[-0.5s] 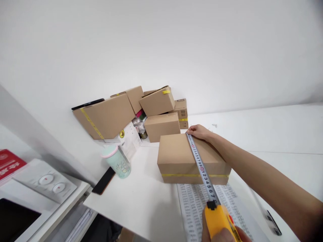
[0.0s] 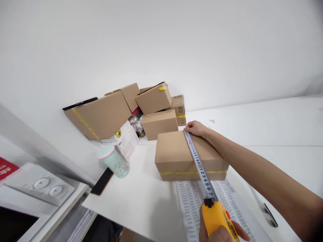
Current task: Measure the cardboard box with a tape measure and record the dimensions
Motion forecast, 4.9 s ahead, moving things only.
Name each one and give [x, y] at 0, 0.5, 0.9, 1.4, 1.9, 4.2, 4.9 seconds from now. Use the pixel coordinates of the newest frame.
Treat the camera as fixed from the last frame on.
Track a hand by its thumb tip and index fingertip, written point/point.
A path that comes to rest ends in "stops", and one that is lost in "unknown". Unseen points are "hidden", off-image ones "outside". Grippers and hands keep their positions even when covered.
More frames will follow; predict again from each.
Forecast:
cardboard box with yellow tape stripe: [191, 155] [191, 155] [191, 155] [191, 155] [191, 155] [197, 159] [197, 159]
yellow tape measure: [217, 219] [210, 223] [213, 216] [179, 219] [148, 173] [272, 214] [239, 176]
right hand: [184, 130]/[188, 132] [187, 128]/[190, 131] [186, 130]/[189, 132] [208, 111]/[201, 118] [229, 148]/[217, 137] [191, 131]/[188, 131] [191, 130]/[188, 131]

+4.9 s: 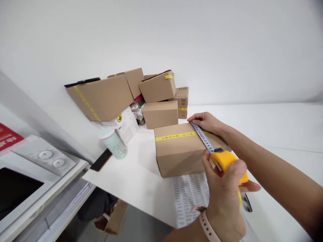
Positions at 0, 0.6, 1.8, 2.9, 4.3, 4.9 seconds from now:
yellow tape measure: [228, 166] [211, 218] [175, 172] [182, 177] stops
black and clear pen: [245, 199] [245, 199] [255, 182] [246, 172] [249, 176] [250, 175]
left hand: [240, 161]/[219, 153] outside/[210, 193] [198, 199]/[203, 176] [235, 228]/[230, 198] stops
right hand: [191, 122]/[188, 122] [266, 178]/[264, 169] [247, 173]/[238, 169] [223, 175]/[227, 180] [223, 178]/[229, 186] [224, 177]/[229, 185]

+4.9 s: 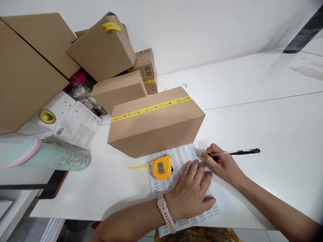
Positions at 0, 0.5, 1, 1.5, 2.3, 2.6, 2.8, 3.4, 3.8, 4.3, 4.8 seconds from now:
black and clear pen: [231, 153] [230, 153] [233, 153] [231, 153] [232, 152] [232, 152] [232, 152] [234, 152] [234, 151] [235, 152] [220, 157]
right hand: [202, 153]/[207, 159] [202, 153]/[209, 159] [203, 152]/[208, 159] [202, 153]/[209, 159] [203, 152]/[209, 159] [204, 153]/[210, 159] [203, 152]/[210, 159] [204, 152]/[211, 158] [204, 151]/[211, 158] [206, 150]/[212, 157] [226, 150]/[208, 140]

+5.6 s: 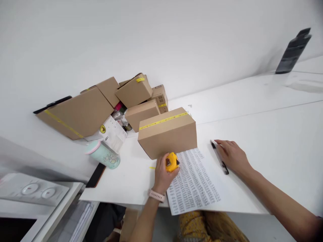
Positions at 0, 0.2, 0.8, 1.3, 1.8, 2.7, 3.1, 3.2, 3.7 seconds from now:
cardboard box with yellow tape stripe: [168, 133] [168, 133] [174, 155] [177, 163] stops
yellow tape measure: [172, 162] [138, 154] [124, 168] [137, 189] [156, 197] [119, 178] [123, 178] stops
left hand: [176, 168]/[168, 154] [142, 156]/[137, 148] [114, 167]/[122, 160] [131, 206]/[136, 171] [157, 204]/[153, 173] [119, 173]/[127, 169] [121, 173]/[130, 171] stops
right hand: [219, 145]/[215, 142] [208, 141]/[203, 131] [210, 175]/[205, 169] [218, 177]/[211, 177] [196, 143]/[195, 154] [193, 133]/[199, 142] [193, 135]/[195, 141] [193, 136]/[194, 141] [193, 134]/[198, 142]

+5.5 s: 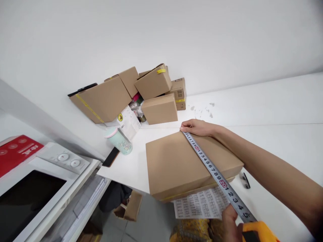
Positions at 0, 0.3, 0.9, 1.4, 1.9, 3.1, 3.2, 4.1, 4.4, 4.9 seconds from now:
cardboard box with yellow tape stripe: [191, 165] [191, 165] [191, 165] [192, 162] [187, 138] [184, 137] [184, 137] [184, 137] [184, 137] [179, 123]
yellow tape measure: [258, 233] [260, 234] [183, 218] [143, 209] [142, 184] [191, 187] [191, 187] [195, 193] [135, 160] [137, 149]
left hand: [265, 188]/[254, 174] [257, 200]/[257, 194] unknown
right hand: [179, 130]/[187, 133] [179, 130]/[188, 132] [198, 106]/[194, 112] [240, 147]/[232, 162] [211, 121]/[210, 120] [183, 115]/[178, 118] [183, 115]/[178, 119] [201, 172]/[190, 170] [229, 120]/[221, 121] [209, 133]/[210, 110]

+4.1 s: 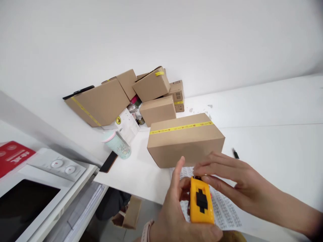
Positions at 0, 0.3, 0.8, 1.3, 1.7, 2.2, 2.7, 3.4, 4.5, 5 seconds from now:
cardboard box with yellow tape stripe: [185, 141] [185, 141] [180, 127] [182, 138] stops
yellow tape measure: [201, 202] [135, 166] [137, 154] [144, 152] [175, 125] stops
black and clear pen: [236, 155] [236, 155] [236, 155] [236, 155] [245, 167] [257, 145] [231, 153] stops
left hand: [221, 239]/[180, 161] [128, 160]/[134, 150] [133, 148]/[141, 145] [142, 145]/[143, 142] [180, 130]/[177, 113] [211, 170]/[223, 163] [215, 186]/[217, 180] [213, 184]/[217, 180] [214, 188]/[220, 181] [215, 188]/[220, 181]
right hand: [207, 179]/[195, 177] [231, 122]/[222, 123] [211, 136]/[211, 113] [215, 150]/[215, 139] [229, 155]/[240, 159] [253, 146]/[244, 146] [220, 164]/[219, 164] [219, 167]/[226, 173] [219, 165]/[227, 172] [220, 166]/[228, 173]

